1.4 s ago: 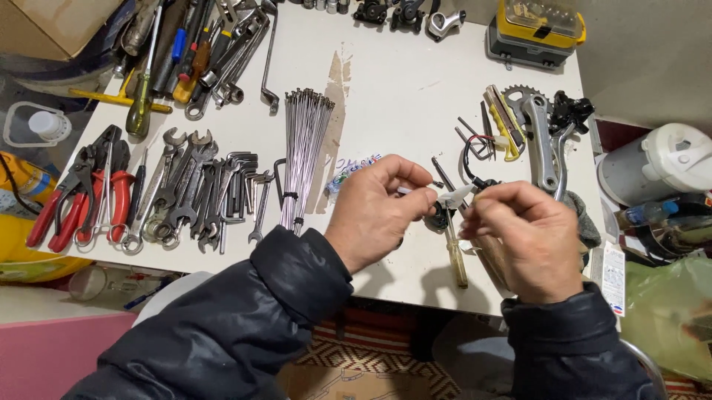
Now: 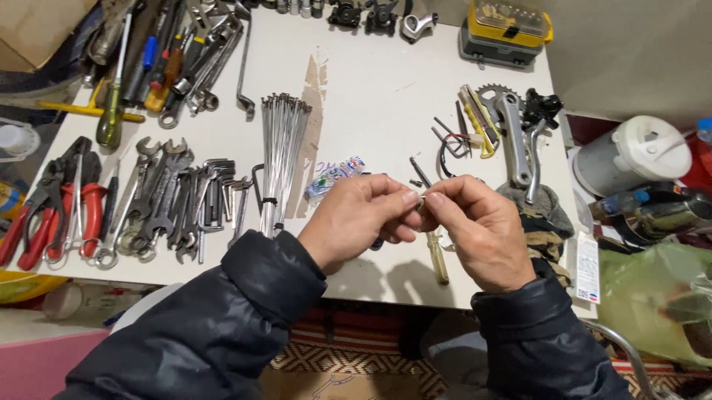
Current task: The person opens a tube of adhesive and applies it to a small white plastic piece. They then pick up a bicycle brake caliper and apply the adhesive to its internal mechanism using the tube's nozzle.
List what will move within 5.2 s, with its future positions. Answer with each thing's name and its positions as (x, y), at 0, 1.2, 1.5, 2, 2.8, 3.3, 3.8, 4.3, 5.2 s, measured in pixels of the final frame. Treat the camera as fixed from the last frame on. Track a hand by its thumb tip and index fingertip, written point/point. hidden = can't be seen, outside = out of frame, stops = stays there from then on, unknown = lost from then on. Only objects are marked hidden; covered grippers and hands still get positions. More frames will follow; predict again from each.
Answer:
small white glue bottle: (416, 206) (423, 199) (416, 207) (419, 212) (404, 217) (408, 220) (417, 216) (424, 216) (419, 203)
white conical glue cap: hidden (461, 178) (448, 186) (448, 198) hidden hidden (461, 211) (456, 207) (447, 192)
left hand: (408, 194)/(412, 202) (412, 212)/(398, 186) (422, 222)/(420, 210) (423, 224)/(424, 209) (426, 220)/(430, 226) (430, 228)/(434, 234) (428, 217)/(437, 226) (426, 216)/(434, 227) (421, 202)/(431, 221)
right hand: (430, 196)/(421, 198) (453, 180)/(448, 183) (441, 188)/(432, 186) (437, 216)/(432, 196) (435, 227)/(429, 207) (437, 239)/(433, 221) (451, 228)/(445, 207) (448, 226)/(439, 204) (439, 203)/(419, 189)

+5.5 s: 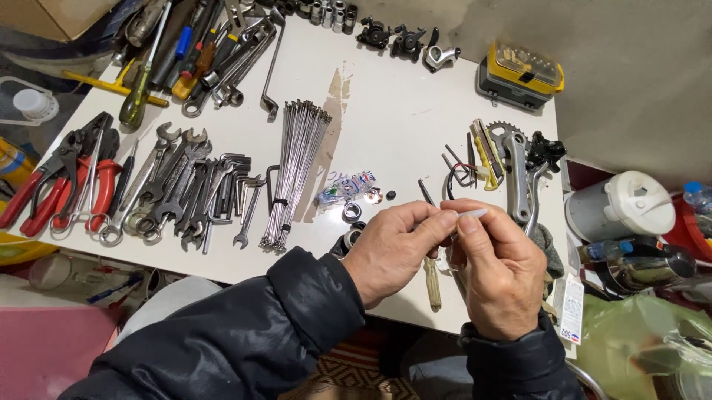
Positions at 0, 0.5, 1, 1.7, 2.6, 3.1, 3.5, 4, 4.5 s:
small white glue bottle: (443, 223) (441, 225) (415, 217) (431, 217) (423, 208) (421, 204) (423, 201) (439, 213) (430, 216)
white conical glue cap: (474, 214) (466, 210) (458, 203) (467, 205) (469, 190) (472, 188) (471, 188) (468, 209) (463, 217)
left hand: (448, 220)/(451, 241) (432, 216)/(450, 234) (429, 227)/(430, 210) (449, 223)/(451, 214) (443, 204)/(448, 209) (447, 198)/(448, 206) (443, 199)/(450, 214) (445, 214)/(454, 232) (451, 217)/(459, 229)
right hand: (466, 223)/(447, 208) (465, 219)/(443, 204) (468, 210)/(450, 192) (490, 204)/(474, 189) (464, 203)/(456, 187) (468, 195)/(457, 186) (466, 198)/(455, 186) (454, 226)/(457, 196) (453, 228)/(466, 213)

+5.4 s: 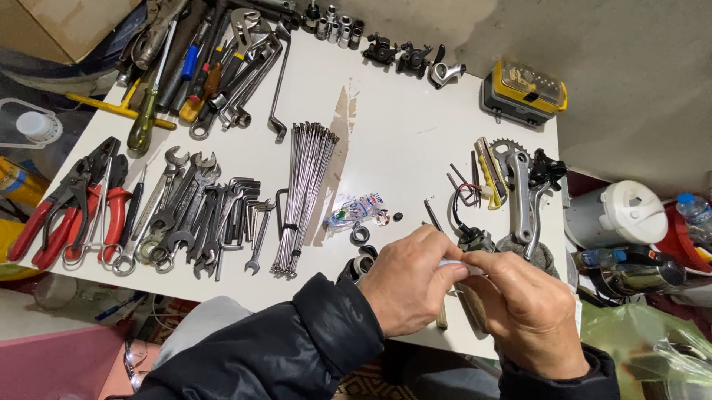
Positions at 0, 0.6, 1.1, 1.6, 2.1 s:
small white glue bottle: (449, 264) (445, 276) (447, 259) (442, 242) (441, 240)
white conical glue cap: (474, 270) (492, 264) (508, 258) (446, 278) hidden
left hand: (458, 268)/(453, 264) (459, 280)/(455, 278) (461, 267)/(469, 268) (460, 250)/(473, 243) (463, 250)/(474, 237)
right hand: (469, 282)/(466, 258) (472, 280)/(473, 279) (512, 269)/(507, 254) (445, 289)/(446, 272) (418, 305)/(418, 298)

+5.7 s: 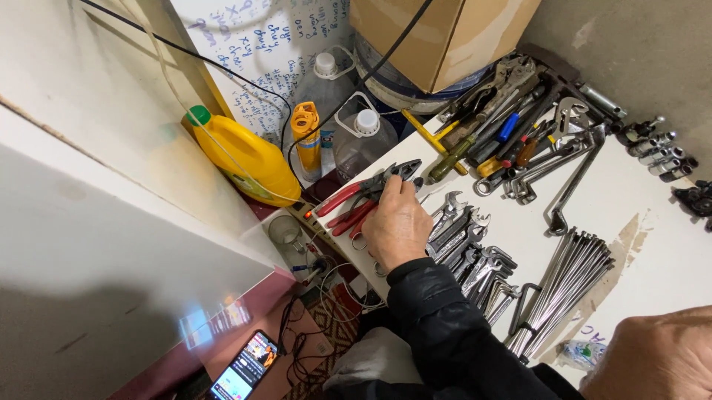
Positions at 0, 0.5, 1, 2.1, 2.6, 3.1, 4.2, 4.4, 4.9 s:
black-handled cutting pliers: (373, 187) (373, 188) (403, 183) outside outside outside outside outside outside
right hand: (381, 211)/(391, 193) (389, 204)/(394, 174) (397, 200)/(408, 179) outside outside outside outside outside outside

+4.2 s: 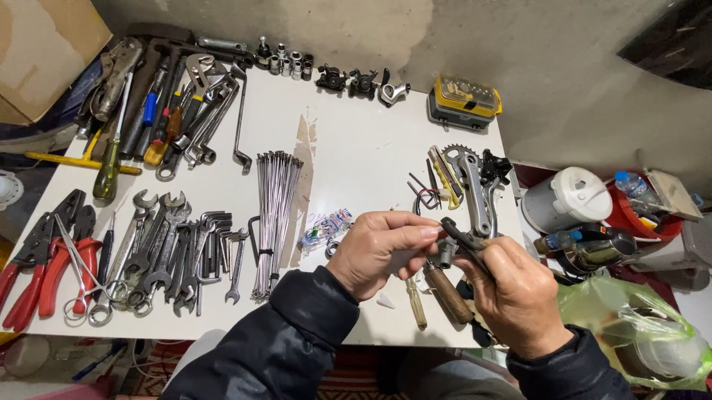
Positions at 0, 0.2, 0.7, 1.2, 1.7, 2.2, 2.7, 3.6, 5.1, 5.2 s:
small white glue bottle: (400, 256) (400, 261) (416, 245) (432, 245) (448, 244) (441, 244) (444, 243) (437, 235) (448, 243) (449, 244)
black-handled cutting pliers: (469, 244) (470, 248) (474, 250) (490, 248) (496, 254) (501, 253) (504, 254) (488, 265) (504, 261) (504, 262)
left hand: (428, 231)/(440, 230) (428, 238)/(442, 237) (438, 242)/(450, 241) (461, 236)/(469, 224) (466, 241)/(478, 243) (460, 240)/(471, 230) (461, 241)/(473, 237) (468, 244)/(466, 228) (470, 243)/(481, 239) (471, 245)/(482, 239)
right hand: (461, 257)/(477, 265) (464, 263)/(478, 266) (469, 264)/(478, 266) (482, 266)/(496, 280) (488, 273)/(500, 285) (489, 267)/(490, 288) (492, 273)/(479, 270) (492, 275)/(467, 299) (493, 284)/(500, 275) (494, 284)/(503, 275)

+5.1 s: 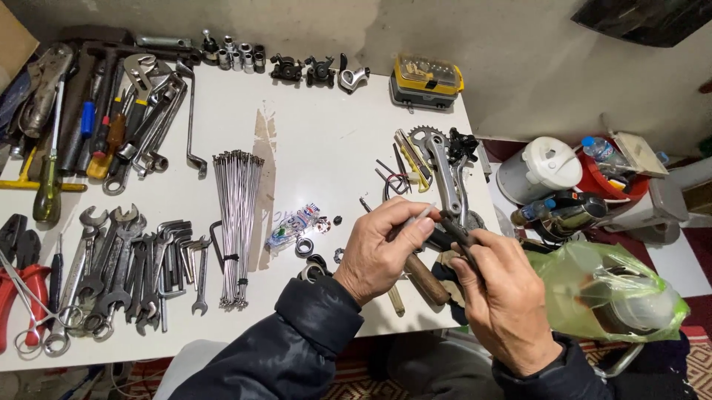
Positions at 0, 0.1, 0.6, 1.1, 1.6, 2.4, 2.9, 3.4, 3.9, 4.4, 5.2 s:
small white glue bottle: (405, 228) (406, 228) (410, 237) (411, 241) (414, 241) (344, 211) (328, 211) (332, 224) (348, 234) (376, 235) (401, 239)
black-handled cutting pliers: (463, 239) (464, 240) (466, 242) (472, 244) (484, 245) (406, 248) (378, 281) (381, 278) (379, 286) stops
left hand: (426, 225)/(438, 220) (427, 227)/(438, 219) (433, 239)/(444, 223) (436, 246)/(451, 232) (438, 246)/(455, 241) (354, 186)/(366, 174) (335, 200)/(351, 188) (342, 207)/(356, 196) (355, 211)/(371, 196) (370, 225)/(384, 207) (347, 197)/(352, 200)
right hand: (454, 263)/(461, 253) (456, 263)/(463, 253) (460, 261)/(473, 253) (472, 261)/(481, 257) (473, 263)/(478, 264) (398, 264)/(412, 273) (380, 295)/(389, 294) (387, 299)/(393, 296) (383, 266)/(380, 257) (372, 255)/(366, 231) (400, 247)/(391, 229)

